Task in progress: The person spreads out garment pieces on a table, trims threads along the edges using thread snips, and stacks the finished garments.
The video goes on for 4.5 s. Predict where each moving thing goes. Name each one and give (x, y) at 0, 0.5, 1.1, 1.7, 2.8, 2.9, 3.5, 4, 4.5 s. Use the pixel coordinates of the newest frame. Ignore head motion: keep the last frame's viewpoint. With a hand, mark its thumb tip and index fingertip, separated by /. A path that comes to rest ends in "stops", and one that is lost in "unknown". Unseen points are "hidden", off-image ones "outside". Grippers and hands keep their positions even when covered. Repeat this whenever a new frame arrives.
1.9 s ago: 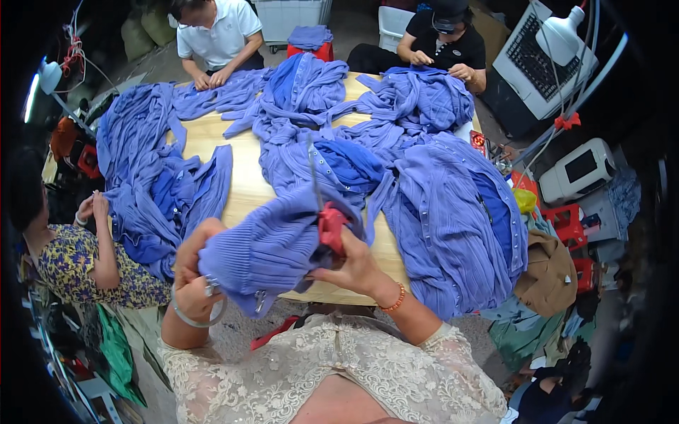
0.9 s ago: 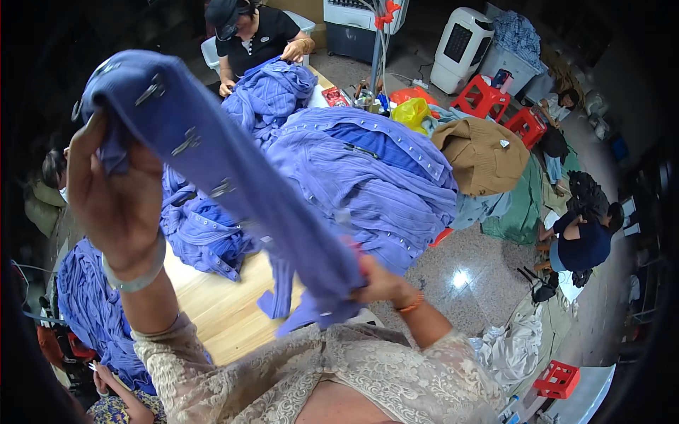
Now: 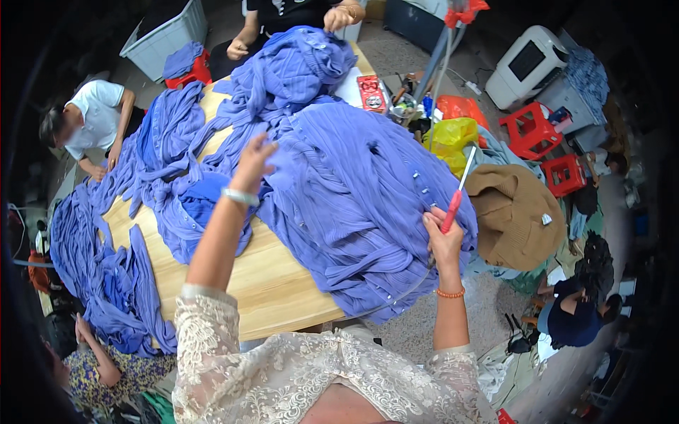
red-handled tool with long metal tip: (456, 201) (446, 217) (268, 234) (274, 249) (260, 279) (275, 293) (279, 208) (261, 179) (261, 253)
purple pleated garment: (202, 207) (202, 207) (202, 207) (202, 207) (201, 239) (206, 248) (228, 255) (241, 241) (219, 252)
left hand: (279, 144)/(272, 135) outside outside (179, 253)/(166, 226) (203, 278)/(200, 278) (202, 287)/(199, 286) (193, 250)/(175, 231) (204, 236)/(200, 219) (165, 282)/(165, 271)
right hand: (427, 217)/(434, 210) (419, 229)/(413, 221) (261, 261)/(261, 256) (267, 272)/(268, 266) (249, 306)/(256, 301) (262, 320)/(269, 316) (269, 233)/(273, 224) (257, 203)/(269, 196) (265, 279)/(268, 268)

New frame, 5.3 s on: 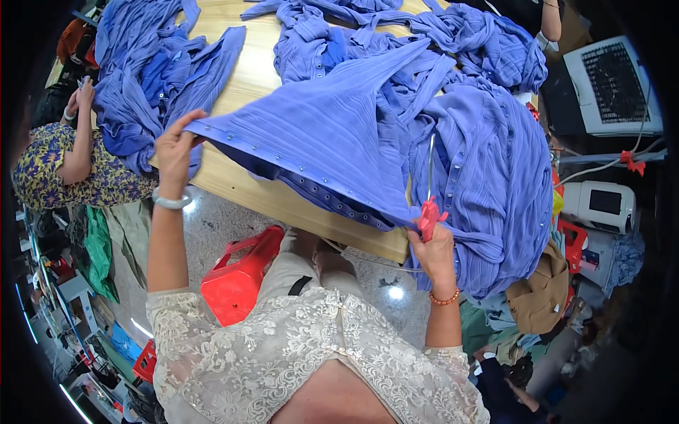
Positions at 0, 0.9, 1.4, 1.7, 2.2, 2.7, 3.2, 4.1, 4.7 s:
red-handled tool with long metal tip: (430, 212) (420, 223) (342, 202) (320, 195) (355, 224) (361, 218) (374, 233) (390, 239) (379, 237)
purple pleated garment: (329, 132) (329, 144) (336, 142) (339, 141) (343, 145) (336, 144) (340, 146) (332, 142) (334, 148)
left hand: (191, 124)/(201, 109) (302, 189)/(294, 161) unknown
right hand: (415, 231)/(418, 223) (408, 235)/(415, 229) (352, 215)/(355, 206) (335, 208)/(340, 200) (364, 238)/(365, 226) (367, 239)/(374, 231) (376, 250)/(377, 234) (389, 256)/(391, 240) (383, 252)/(388, 244)

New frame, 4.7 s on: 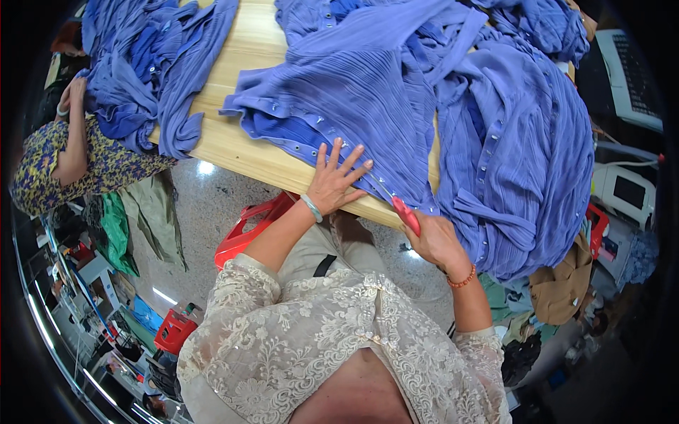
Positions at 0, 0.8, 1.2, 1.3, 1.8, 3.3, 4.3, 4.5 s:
red-handled tool with long metal tip: (402, 209) (418, 245) (420, 253) (423, 260) (426, 268) (424, 242) (389, 217) (388, 217)
left hand: (364, 193)/(371, 164) (350, 191)/(361, 158) (382, 227)/(400, 193) (383, 228)/(402, 195) (397, 233)/(414, 203) (246, 101)/(246, 97) (233, 80)/(232, 80) (239, 81)/(234, 78)
right hand: (406, 227)/(412, 217) (420, 264)/(423, 248) (422, 273)/(427, 259) (424, 280)/(429, 268) (424, 287)/(431, 272) (418, 262)/(424, 245) (383, 236)/(391, 220) (383, 237)/(392, 221)

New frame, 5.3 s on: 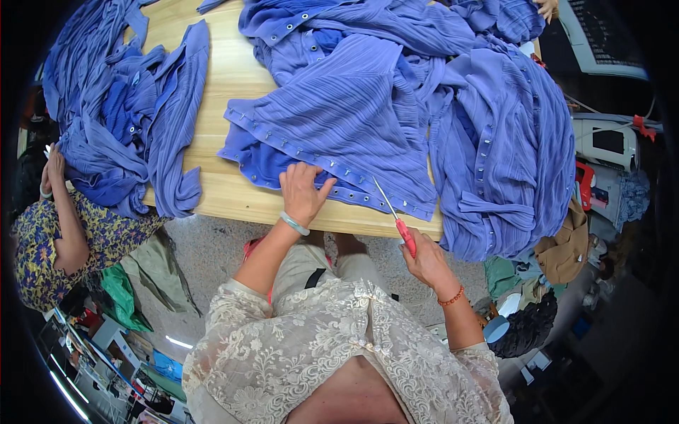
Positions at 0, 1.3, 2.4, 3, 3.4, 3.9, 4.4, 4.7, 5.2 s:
red-handled tool with long metal tip: (402, 229) (407, 218) hidden hidden hidden (516, 252) (551, 234) (557, 231) (553, 242)
purple pleated garment: (339, 127) (338, 122) (295, 362) (548, 312) (615, 236) (539, 158) (549, 205) (550, 191) (540, 190)
left hand: (330, 180)/(319, 174) (251, 141)/(258, 99) unknown
right hand: (404, 248)/(407, 231) (408, 237)/(409, 219) (350, 247)/(347, 211) (543, 212)/(561, 200) (556, 288)/(561, 283) (509, 257)/(512, 243) (544, 230)/(550, 214) (547, 226)/(552, 209) (541, 236)/(546, 219)

